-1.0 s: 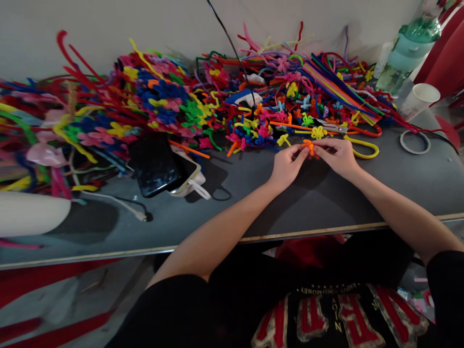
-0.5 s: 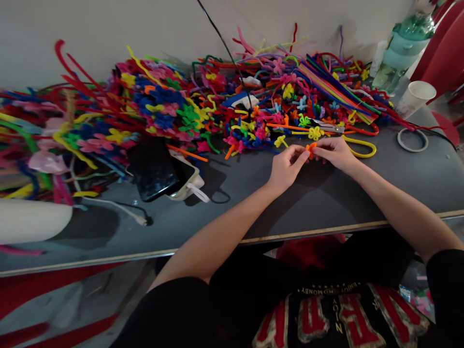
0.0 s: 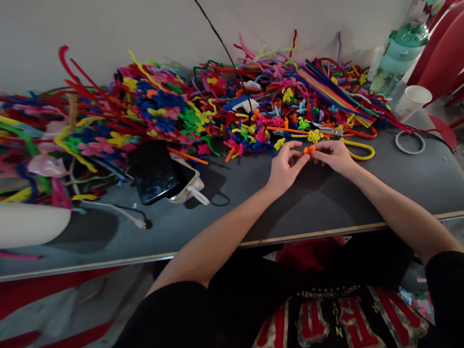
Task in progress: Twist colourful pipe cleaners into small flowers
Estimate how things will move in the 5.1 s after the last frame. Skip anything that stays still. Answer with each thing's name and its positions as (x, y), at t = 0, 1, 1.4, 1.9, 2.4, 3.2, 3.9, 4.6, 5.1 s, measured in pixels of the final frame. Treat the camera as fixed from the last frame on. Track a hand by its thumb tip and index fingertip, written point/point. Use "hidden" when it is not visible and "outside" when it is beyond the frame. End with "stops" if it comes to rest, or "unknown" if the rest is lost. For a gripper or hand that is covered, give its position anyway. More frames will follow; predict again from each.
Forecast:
orange pipe cleaner flower: (310, 152) (307, 155) (306, 155) (305, 155) (306, 155) (306, 157) (306, 150) (306, 155) (306, 162)
left hand: (309, 155)/(303, 147) (306, 151)/(304, 154) (306, 151)/(304, 155) (305, 151)/(306, 155) (304, 153)/(307, 156) (305, 156)/(306, 157) (306, 150)/(306, 149) (307, 156)/(308, 154) (305, 163)/(304, 164)
right hand: (308, 153)/(307, 152) (310, 152)/(306, 157) (306, 158)/(306, 157) (306, 157)/(305, 158) (306, 155)/(305, 154) (304, 157)/(307, 158) (305, 157)/(307, 162) (305, 161)/(307, 164) (306, 167)/(309, 165)

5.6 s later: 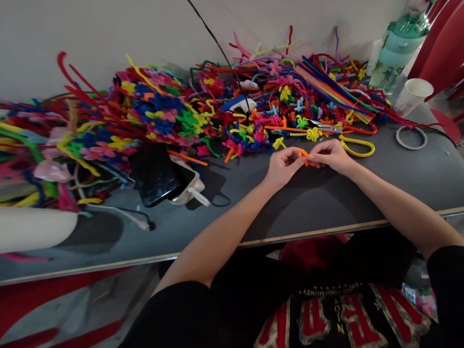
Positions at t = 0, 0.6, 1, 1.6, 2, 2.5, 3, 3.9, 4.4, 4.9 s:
orange pipe cleaner flower: (305, 158) (306, 161) (300, 149) (303, 155) (304, 156) (301, 151) (303, 152) (304, 156) (306, 156) (302, 153)
left hand: (309, 157)/(305, 158) (310, 160)/(302, 165) (305, 147)/(301, 154) (309, 153)/(300, 161) (311, 156)/(306, 162) (306, 151)/(304, 149) (307, 149)/(306, 150) (307, 155)/(310, 154) (306, 162)/(312, 150) (304, 157)/(303, 153)
right hand: (305, 160)/(309, 160) (306, 160)/(306, 158) (303, 157)/(301, 155) (303, 158)/(305, 148) (305, 160)/(306, 150) (301, 156)/(304, 160) (305, 152)/(304, 153) (304, 156)/(305, 157) (304, 155)/(304, 156) (304, 160)/(303, 160)

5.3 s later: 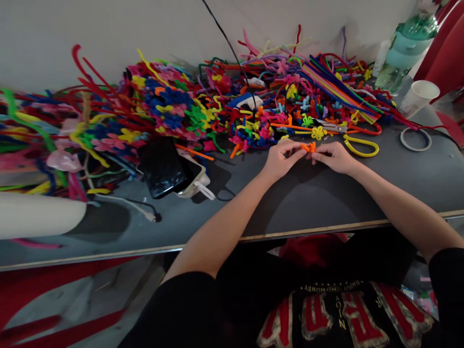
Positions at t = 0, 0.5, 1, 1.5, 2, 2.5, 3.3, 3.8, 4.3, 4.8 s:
left hand: (307, 151)/(307, 149) (308, 152)/(304, 152) (306, 152)/(306, 152) (303, 153)/(306, 153) (295, 142)/(301, 134) (311, 155)/(308, 151) (309, 152)/(306, 153) (309, 153)/(308, 151) (307, 152)/(309, 146) (308, 153)/(308, 152)
right hand: (309, 155)/(309, 162) (312, 149)/(308, 161) (310, 152)/(307, 161) (310, 153)/(309, 164) (311, 150)/(310, 157) (311, 153)/(308, 155) (308, 156)/(308, 153) (309, 150)/(306, 147) (315, 146)/(316, 155) (312, 152)/(309, 158)

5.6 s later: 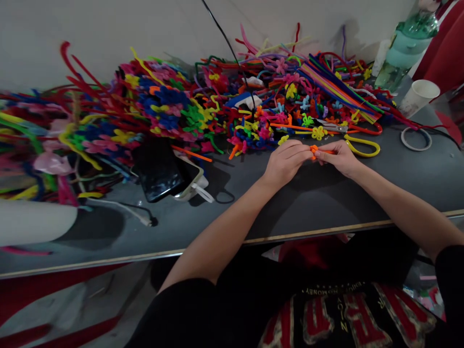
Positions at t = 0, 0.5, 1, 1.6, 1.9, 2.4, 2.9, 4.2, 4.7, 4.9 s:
left hand: (308, 158)/(314, 158) (311, 154)/(308, 151) (309, 150)/(311, 152) (312, 153)/(312, 141) (312, 151)/(311, 139) (308, 142)/(311, 134) (319, 150)/(317, 139) (313, 156)/(319, 142) (309, 150)/(316, 140) (309, 151)/(318, 136)
right hand: (312, 155)/(311, 159) (311, 153)/(313, 159) (309, 156)/(312, 161) (312, 149)/(313, 153) (311, 148)/(310, 152) (312, 151)/(309, 145) (316, 141)/(316, 138) (316, 147)/(315, 147) (316, 143)/(312, 140) (315, 141)/(312, 140)

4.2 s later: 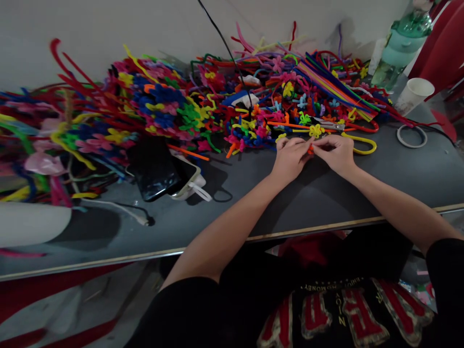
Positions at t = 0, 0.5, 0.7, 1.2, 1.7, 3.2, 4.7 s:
left hand: (310, 153)/(316, 139) (306, 147)/(313, 137) (306, 148)/(315, 133) (306, 145)/(309, 130) (311, 146)/(308, 139) (307, 147)/(308, 143) (309, 144)/(307, 147)
right hand: (313, 144)/(312, 144) (313, 140)/(309, 137) (311, 138)/(309, 137) (307, 144)/(306, 139) (309, 141)/(309, 134) (306, 150)/(302, 147) (312, 143)/(306, 143)

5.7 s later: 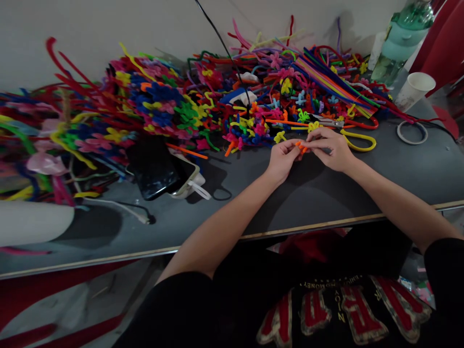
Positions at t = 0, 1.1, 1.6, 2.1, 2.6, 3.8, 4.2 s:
left hand: (307, 143)/(306, 145) (307, 150)/(309, 135) (307, 148)/(307, 141) (307, 150)/(307, 142) (307, 150)/(305, 150) (309, 148)/(308, 141) (305, 145)/(305, 144)
right hand: (311, 146)/(301, 150) (310, 143)/(309, 141) (309, 146)/(307, 146) (310, 145)/(306, 148) (306, 149)/(310, 141) (311, 148)/(306, 140) (312, 149)/(304, 145)

